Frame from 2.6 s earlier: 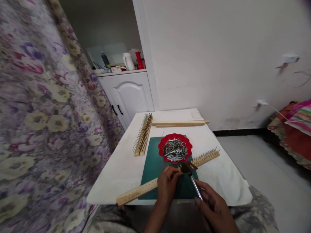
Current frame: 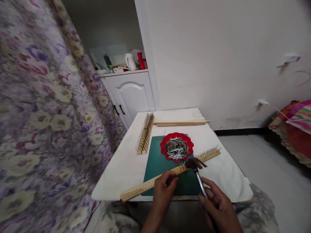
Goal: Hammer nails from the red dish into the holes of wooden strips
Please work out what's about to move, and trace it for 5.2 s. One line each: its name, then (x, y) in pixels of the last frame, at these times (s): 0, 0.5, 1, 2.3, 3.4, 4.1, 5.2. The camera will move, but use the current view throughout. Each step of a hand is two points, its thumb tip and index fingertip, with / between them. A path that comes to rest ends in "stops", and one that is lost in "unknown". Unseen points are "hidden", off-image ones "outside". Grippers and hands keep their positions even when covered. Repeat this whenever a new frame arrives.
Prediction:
claw hammer: (197, 175) (198, 175) (186, 172) (200, 171) (201, 171) (197, 169) (197, 169)
metal nail: (177, 177) (176, 167) (176, 168) hidden hidden hidden hidden
left hand: (178, 179)/(178, 181) (175, 167)/(177, 170) (176, 168)/(178, 170) (173, 158)/(176, 158) (177, 153)/(178, 155) (172, 153)/(175, 154) (191, 187)/(187, 185)
right hand: (199, 194)/(197, 180) (199, 192)/(199, 181) (190, 185)/(186, 176) (203, 185)/(200, 176) (205, 185)/(201, 177) (199, 184)/(197, 174) (196, 185)/(196, 172)

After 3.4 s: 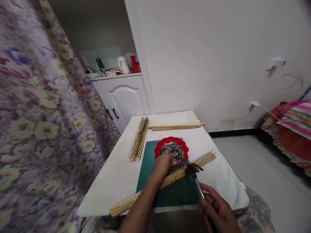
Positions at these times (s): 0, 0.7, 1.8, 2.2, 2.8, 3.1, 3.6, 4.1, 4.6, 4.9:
claw hammer: (196, 180) (192, 178) (192, 179) (191, 184) (194, 184) (194, 184) (181, 186) (179, 187) (187, 186) (194, 182)
metal nail: hidden hidden (187, 198) (190, 210) (172, 178) (172, 178) (172, 179) hidden hidden hidden
left hand: (172, 159)/(173, 162) (167, 160)/(170, 160) (186, 199)/(182, 196) (193, 216)/(195, 222) (172, 179)/(172, 181) (172, 179)/(173, 181) (171, 181)/(173, 182) (171, 181)/(173, 183) (170, 181)/(172, 182) (165, 166)/(168, 165)
right hand: (200, 196)/(197, 186) (194, 196)/(192, 183) (191, 197)/(191, 182) (193, 208)/(192, 189) (195, 206)/(195, 189) (196, 204)/(194, 189) (184, 207)/(180, 190) (183, 209)/(178, 190) (192, 206)/(188, 191) (196, 202)/(193, 188)

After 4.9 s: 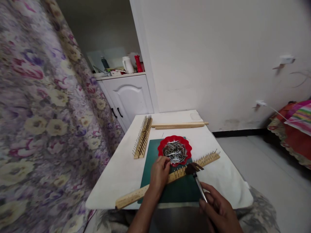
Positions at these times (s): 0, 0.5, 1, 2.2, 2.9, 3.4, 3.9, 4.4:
claw hammer: (197, 179) (200, 178) (195, 178) (194, 183) (195, 182) (184, 180) (177, 177) (177, 180)
metal nail: hidden hidden (185, 195) (193, 204) (172, 173) (172, 174) hidden hidden
left hand: (168, 163)/(171, 162) (171, 157)/(171, 159) (177, 195)/(179, 200) (189, 203)/(188, 203) (171, 173)/(173, 176) (171, 173)/(173, 177) (170, 175)/(171, 180) (169, 176)/(170, 181)
right hand: (199, 197)/(196, 184) (203, 196)/(200, 184) (196, 197)/(194, 182) (196, 204)/(194, 188) (197, 200)/(194, 187) (186, 197)/(183, 185) (180, 193)/(177, 179) (180, 197)/(176, 183)

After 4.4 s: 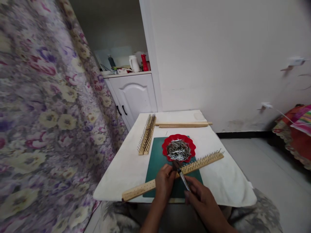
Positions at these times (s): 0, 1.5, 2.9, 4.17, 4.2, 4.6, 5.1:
claw hammer: (182, 175) (202, 171) (202, 178) (183, 180) (183, 180) (183, 180) (186, 180)
left hand: (174, 172)/(174, 177) (180, 175)/(181, 179) (175, 173)/(177, 177) (174, 176)/(175, 181) (174, 176)/(175, 181) (174, 177)/(175, 182) (175, 176)/(177, 179)
right hand: (185, 191)/(181, 179) (202, 189)/(201, 176) (203, 195)/(202, 182) (188, 200)/(182, 181) (188, 200)/(182, 181) (188, 200)/(182, 182) (189, 200)/(184, 184)

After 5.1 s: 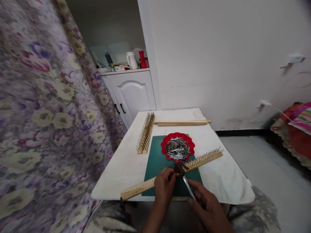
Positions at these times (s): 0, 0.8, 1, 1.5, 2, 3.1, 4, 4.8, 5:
claw hammer: (185, 179) (202, 172) (203, 172) (205, 171) (203, 172) (201, 166) (202, 173) (199, 174) (193, 174)
metal nail: hidden hidden hidden hidden hidden (182, 161) (178, 179) (176, 168) (176, 168)
left hand: (174, 175)/(176, 178) (171, 180)/(173, 173) (172, 176)/(173, 172) (177, 151)/(177, 151) (177, 150)/(177, 152) (179, 160)/(182, 163) (179, 181)/(180, 182) (175, 169)/(177, 171) (174, 169)/(177, 171)
right hand: (188, 199)/(183, 182) (204, 188)/(202, 178) (206, 188)/(203, 178) (209, 187)/(206, 177) (206, 189)/(203, 178) (201, 183)/(200, 171) (202, 191)/(201, 177) (200, 191)/(199, 179) (195, 189)/(192, 177)

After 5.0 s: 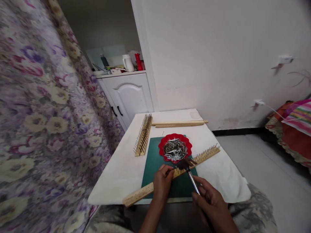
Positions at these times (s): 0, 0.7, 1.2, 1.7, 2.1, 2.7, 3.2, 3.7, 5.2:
claw hammer: (190, 175) (179, 176) (188, 175) (197, 174) (198, 173) (199, 174) (198, 173) (195, 175) (184, 180)
metal nail: hidden hidden hidden hidden hidden hidden (173, 160) (194, 199) (175, 175)
left hand: (172, 171)/(174, 173) (172, 173)/(174, 176) (171, 172)/(174, 172) (168, 150)/(170, 151) (173, 149)/(173, 152) (171, 150)/(173, 152) (171, 160)/(173, 160) (194, 206)/(198, 211) (173, 175)/(176, 177)
right hand: (192, 190)/(190, 178) (184, 193)/(178, 179) (192, 192)/(189, 178) (200, 192)/(197, 179) (203, 190)/(198, 178) (202, 191)/(199, 179) (200, 190)/(198, 177) (196, 195)/(195, 179) (188, 198)/(181, 181)

